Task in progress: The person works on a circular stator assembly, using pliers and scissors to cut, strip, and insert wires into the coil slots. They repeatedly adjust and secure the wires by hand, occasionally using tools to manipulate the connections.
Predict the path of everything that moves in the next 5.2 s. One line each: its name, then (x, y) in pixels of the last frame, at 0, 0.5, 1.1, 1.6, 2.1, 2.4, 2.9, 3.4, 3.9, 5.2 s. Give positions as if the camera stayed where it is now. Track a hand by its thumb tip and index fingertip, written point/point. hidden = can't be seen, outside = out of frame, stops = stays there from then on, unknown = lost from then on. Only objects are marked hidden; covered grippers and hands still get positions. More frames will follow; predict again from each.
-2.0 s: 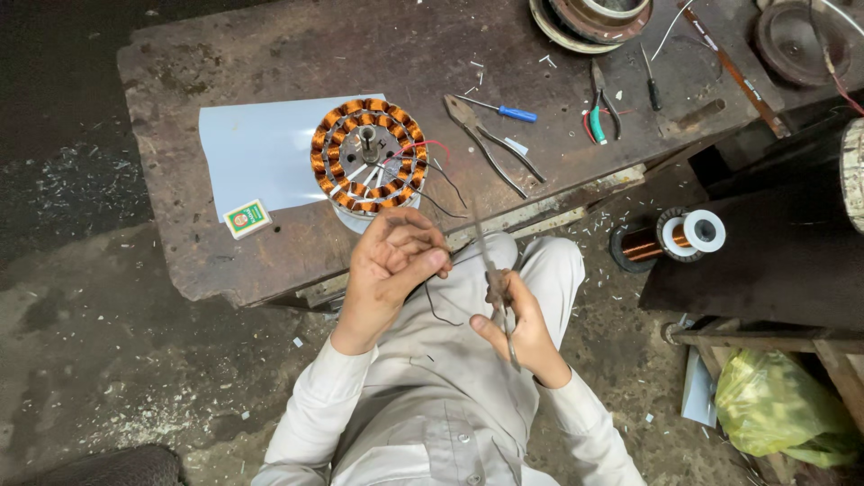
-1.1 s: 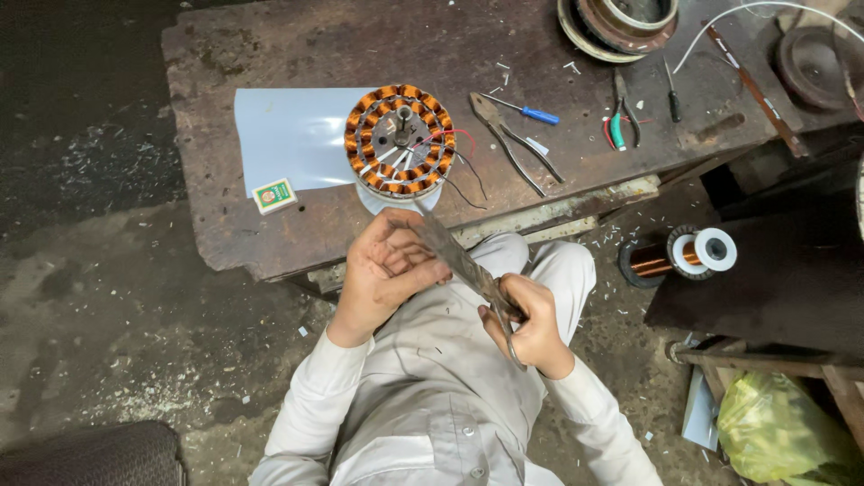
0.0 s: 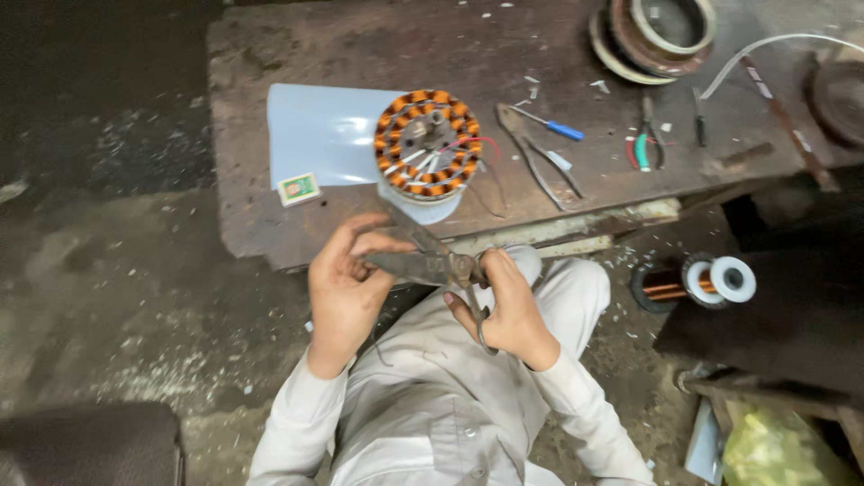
large metal scissors: (448, 267) (481, 266) (555, 175) (534, 136) (525, 126) stops
thin black wire piece: (374, 331) (397, 312) (421, 218) (445, 227) (476, 241) (467, 255) (444, 235) (427, 266) (422, 259) (448, 278)
left hand: (387, 269)/(384, 219) (439, 251)/(421, 214) (423, 220)/(429, 194) (453, 239)/(456, 226) (469, 246)/(475, 236) (456, 252)/(464, 250) (432, 237)/(435, 226) (414, 274)/(413, 260) (396, 280)/(397, 266) (391, 247)/(391, 238)
right hand: (451, 297)/(480, 282) (513, 298)/(524, 298) (520, 198)/(546, 206) (533, 175)/(552, 157) (469, 264)/(468, 235) (446, 277)/(457, 260) (432, 252)/(447, 250) (411, 280)/(419, 272) (423, 266)/(413, 246) (435, 264)/(444, 264)

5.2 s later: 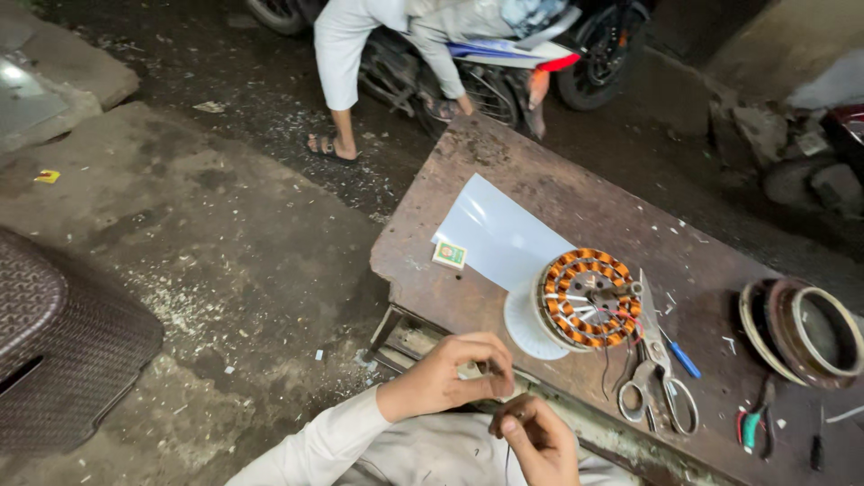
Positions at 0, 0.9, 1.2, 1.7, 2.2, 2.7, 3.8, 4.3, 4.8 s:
thin black wire piece: (509, 446) (523, 442) (565, 457) (721, 375) (700, 333) (670, 320) (662, 321) (666, 319) (679, 310)
left hand: (510, 395)/(510, 385) (520, 438)/(516, 421) (539, 389)/(529, 376) (590, 368)/(586, 306) (586, 373)/(586, 324) (580, 372)/(588, 326) (576, 381)/(586, 335) (583, 382)/(589, 331) (590, 377)/(577, 302)
right hand: (505, 423)/(512, 428) (514, 448)/(526, 450) (553, 451)/(560, 453) (728, 388)/(745, 393) (721, 354)/(731, 360) (682, 334)/(693, 344) (680, 360)/(681, 325) (671, 335)/(683, 316) (684, 331)/(697, 306)

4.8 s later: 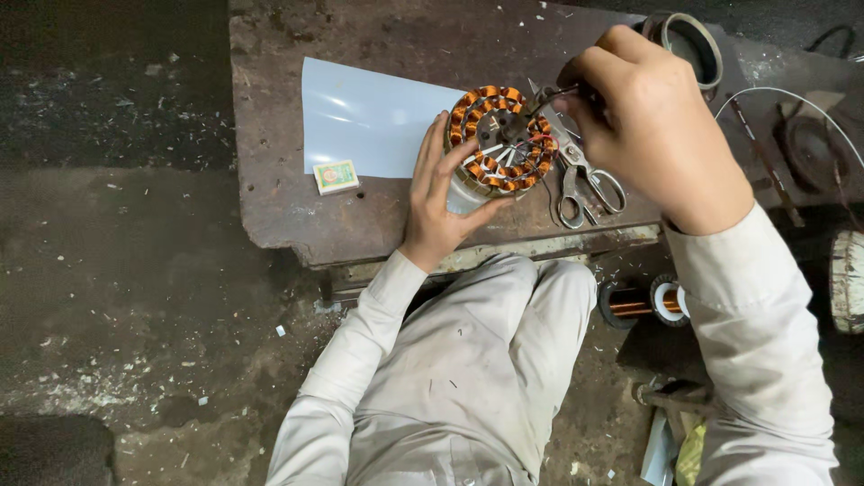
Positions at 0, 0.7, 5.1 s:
thin black wire piece: (563, 92) (559, 86) (541, 85)
left hand: (510, 201)/(468, 137) (518, 216)/(475, 154) (505, 206)/(466, 152)
right hand: (574, 111)/(578, 77) (575, 77)/(583, 70) (560, 71)/(554, 67)

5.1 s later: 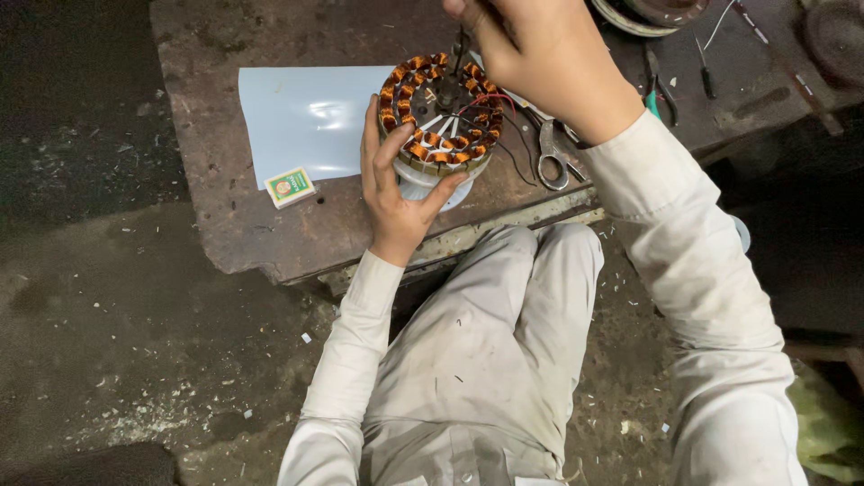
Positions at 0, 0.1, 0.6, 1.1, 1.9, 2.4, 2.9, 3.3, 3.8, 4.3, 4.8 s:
thin black wire piece: (462, 34) (460, 27) (456, 46) outside (523, 101) outside outside (505, 5) (504, 4) (485, 11) (474, 21)
left hand: (465, 176)/(403, 127) (465, 175)/(403, 126) (464, 176)/(403, 126) (455, 174)/(400, 124) (436, 125)/(421, 124) (413, 132)/(387, 119) (393, 157)/(379, 149) stops
right hand: (478, 12)/(471, 10) (458, 9)/(466, 7) (467, 29)/(475, 17) outside (584, 93)/(630, 89) outside outside outside outside outside (499, 29)/(488, 7)

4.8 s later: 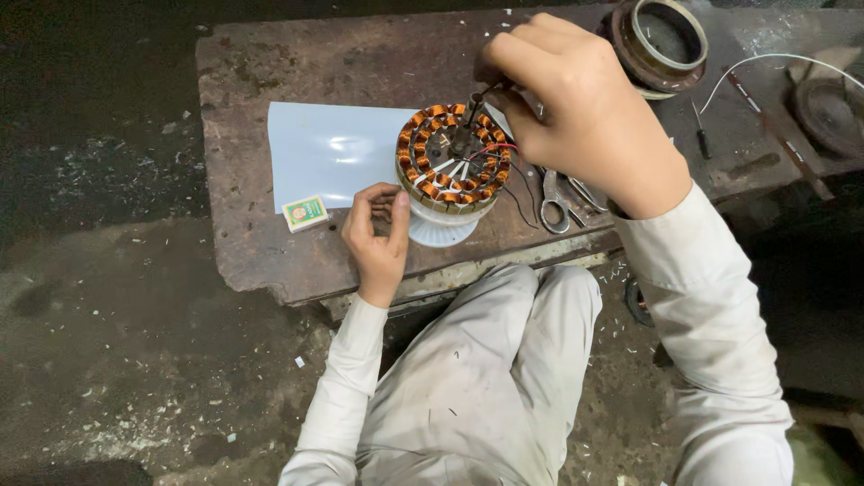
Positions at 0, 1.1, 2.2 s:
left hand: (402, 196)/(393, 190) (444, 217)/(412, 167) (443, 214)/(408, 162)
right hand: (511, 97)/(502, 80) (503, 102)/(494, 81) (488, 95)/(489, 67)

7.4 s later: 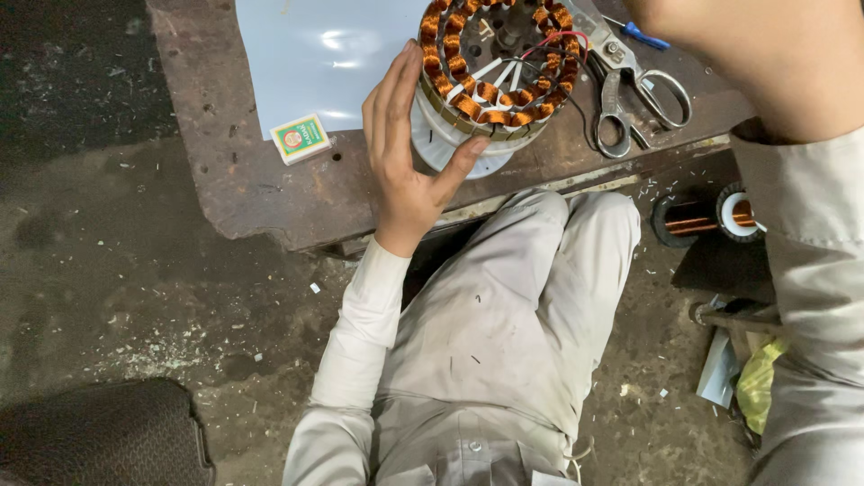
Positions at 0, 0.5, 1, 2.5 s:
left hand: (486, 140)/(412, 60) (473, 132)/(410, 64) (494, 55)/(477, 41) (486, 33)/(467, 18)

